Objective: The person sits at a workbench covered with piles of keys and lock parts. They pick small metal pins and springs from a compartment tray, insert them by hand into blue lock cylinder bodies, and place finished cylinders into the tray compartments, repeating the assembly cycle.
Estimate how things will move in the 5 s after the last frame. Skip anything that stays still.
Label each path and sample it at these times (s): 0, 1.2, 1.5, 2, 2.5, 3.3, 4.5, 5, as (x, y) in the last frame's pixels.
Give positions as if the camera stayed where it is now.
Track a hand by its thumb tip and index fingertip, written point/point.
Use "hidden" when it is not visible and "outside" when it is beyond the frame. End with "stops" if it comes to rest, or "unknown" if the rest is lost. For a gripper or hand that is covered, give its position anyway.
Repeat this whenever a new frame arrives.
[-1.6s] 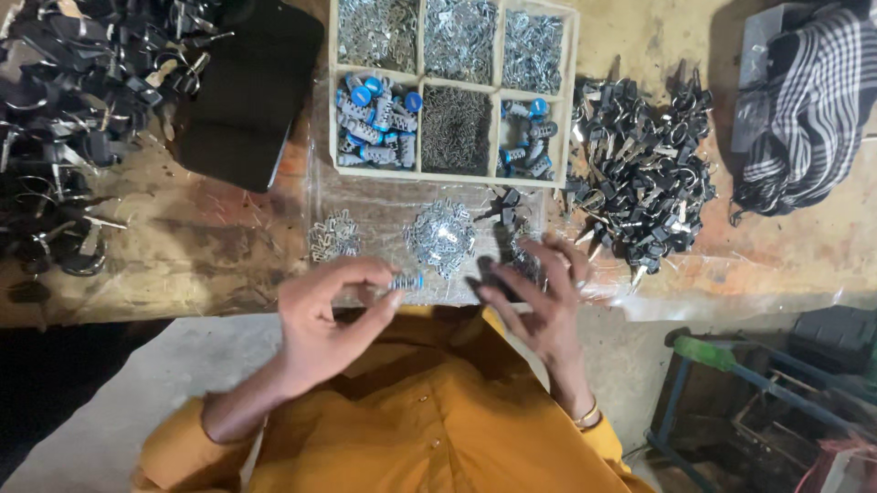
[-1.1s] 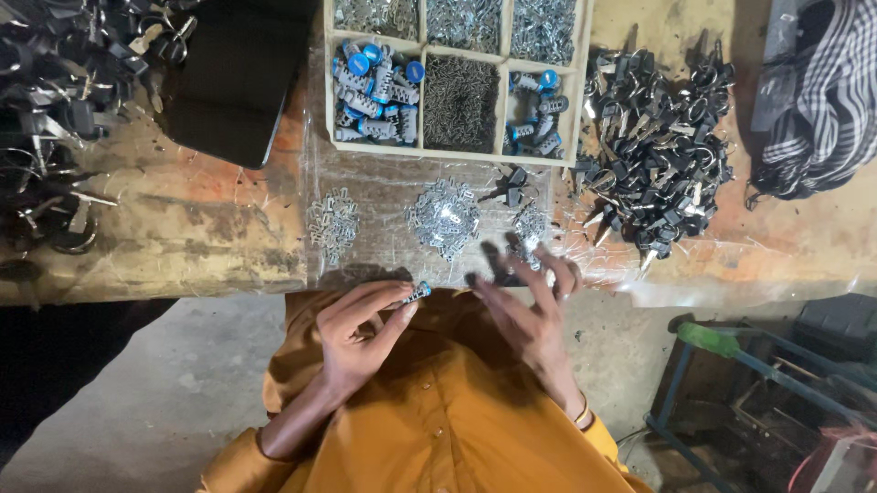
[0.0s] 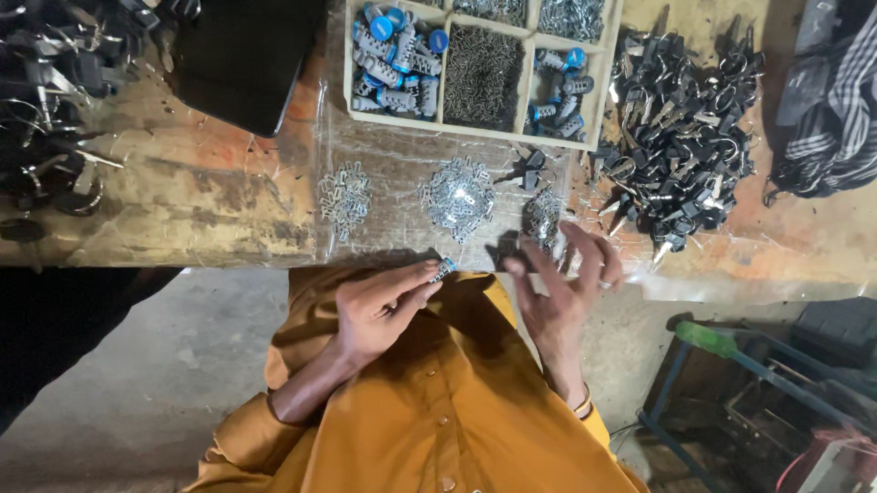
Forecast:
blue-capped lock cylinder: (443, 270) (431, 261) (432, 260) (431, 262) (432, 262) (433, 264) (421, 262) (412, 262)
left hand: (439, 280)/(439, 257) (432, 269)/(429, 244) (432, 269)/(429, 244) (432, 269)/(428, 243) (432, 270)/(427, 245) (430, 274)/(426, 252) (420, 272)/(416, 247) (408, 273)/(405, 251)
right hand: (508, 264)/(523, 244) (479, 257)/(483, 252) (507, 283)/(517, 273) (494, 278)/(521, 249) (494, 281)/(490, 276) (450, 268)/(472, 248) (460, 286)/(460, 281) (428, 274)/(427, 259)

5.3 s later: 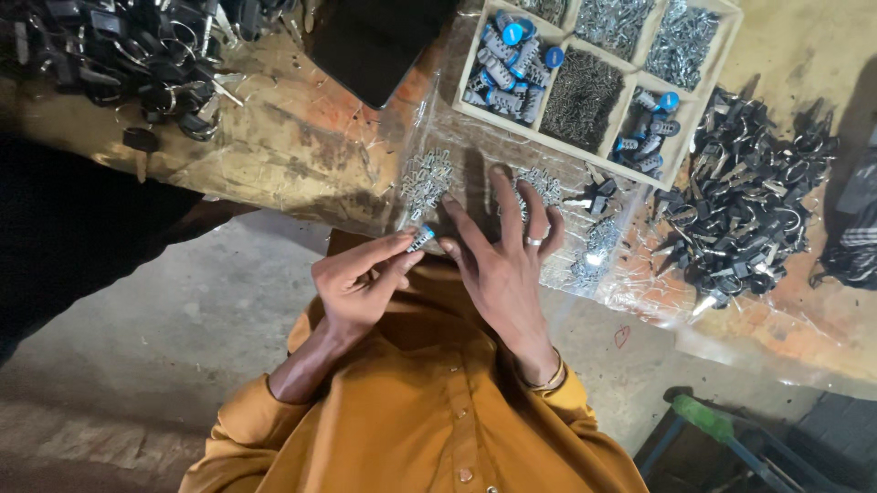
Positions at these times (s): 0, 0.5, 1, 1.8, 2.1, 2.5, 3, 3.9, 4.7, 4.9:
blue-capped lock cylinder: (421, 238) (440, 245) (475, 255) (492, 275) (494, 278) (486, 263) (487, 263) (509, 293) (490, 265) (488, 264)
left hand: (412, 253)/(410, 231) (432, 257)/(432, 234) (471, 266)/(473, 242) (478, 285)/(487, 272) (484, 286)/(488, 270) (476, 272)/(482, 251) (479, 274)/(481, 251) (497, 301)/(506, 285) (481, 275)/(482, 253) (481, 276)/(483, 253)
right hand: (448, 245)/(454, 208) (475, 279)/(477, 270) (505, 267)/(510, 259) (496, 289)/(506, 278) (576, 252)/(595, 235) (543, 292)/(583, 262) (519, 288)/(530, 281) (527, 309)/(536, 297) (543, 303)/(550, 293) (505, 299)/(507, 282)

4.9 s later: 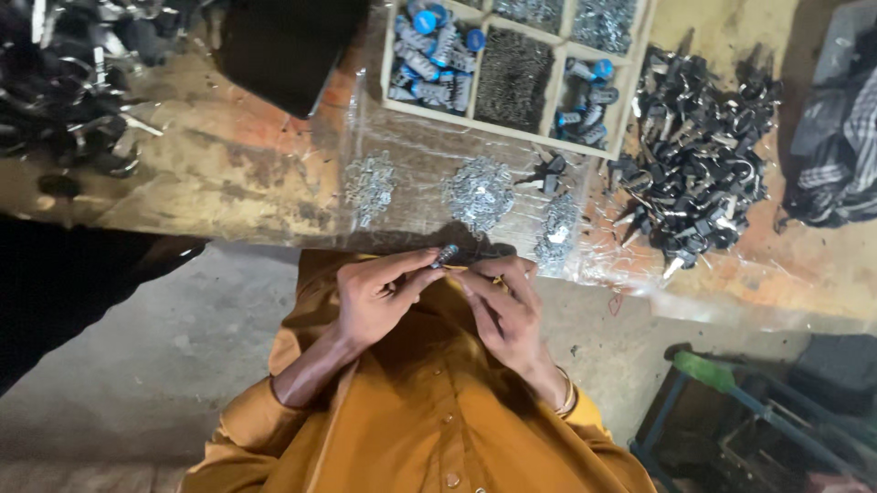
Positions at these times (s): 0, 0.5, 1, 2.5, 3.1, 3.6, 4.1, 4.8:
blue-capped lock cylinder: (444, 256) (452, 257) (442, 278) hidden hidden hidden hidden hidden
bunch of black-headed keys: hidden hidden hidden hidden hidden (656, 176) (659, 183) (706, 175)
left hand: (439, 269)/(437, 246) (432, 276)/(442, 259) (441, 285)/(447, 267) (456, 257)/(447, 234) (457, 255)/(449, 230) (474, 217)/(475, 202) (560, 110)/(570, 101) (594, 104)/(577, 86)
right hand: (468, 288)/(466, 271) (455, 280)/(470, 254) (500, 228)/(507, 201) (622, 128)/(609, 112) (635, 48)/(638, 32) (648, 178)/(669, 164) (633, 181)/(644, 161) (694, 163)/(706, 158)

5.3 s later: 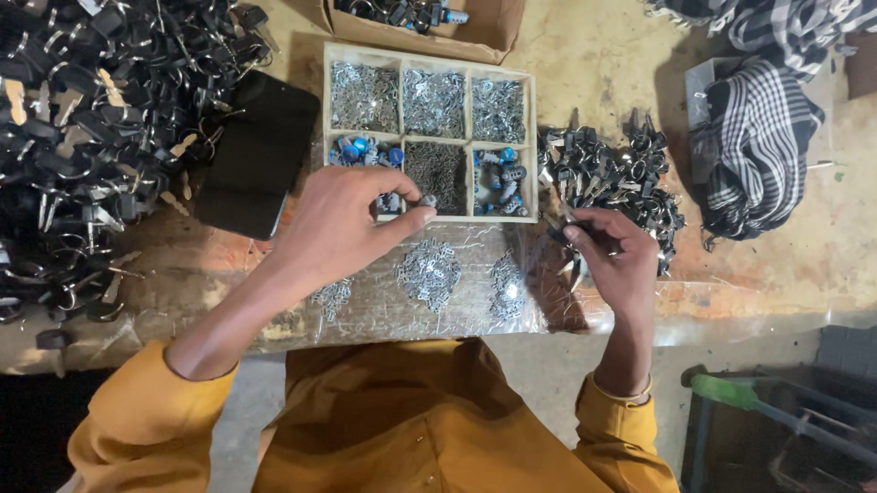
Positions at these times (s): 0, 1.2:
blue-capped lock cylinder: (426, 201) (423, 179)
bunch of black-headed keys: (569, 226) (488, 240)
left hand: (428, 220)/(412, 208) (432, 192)/(436, 168)
right hand: (577, 231)/(587, 212) (487, 245)/(489, 229)

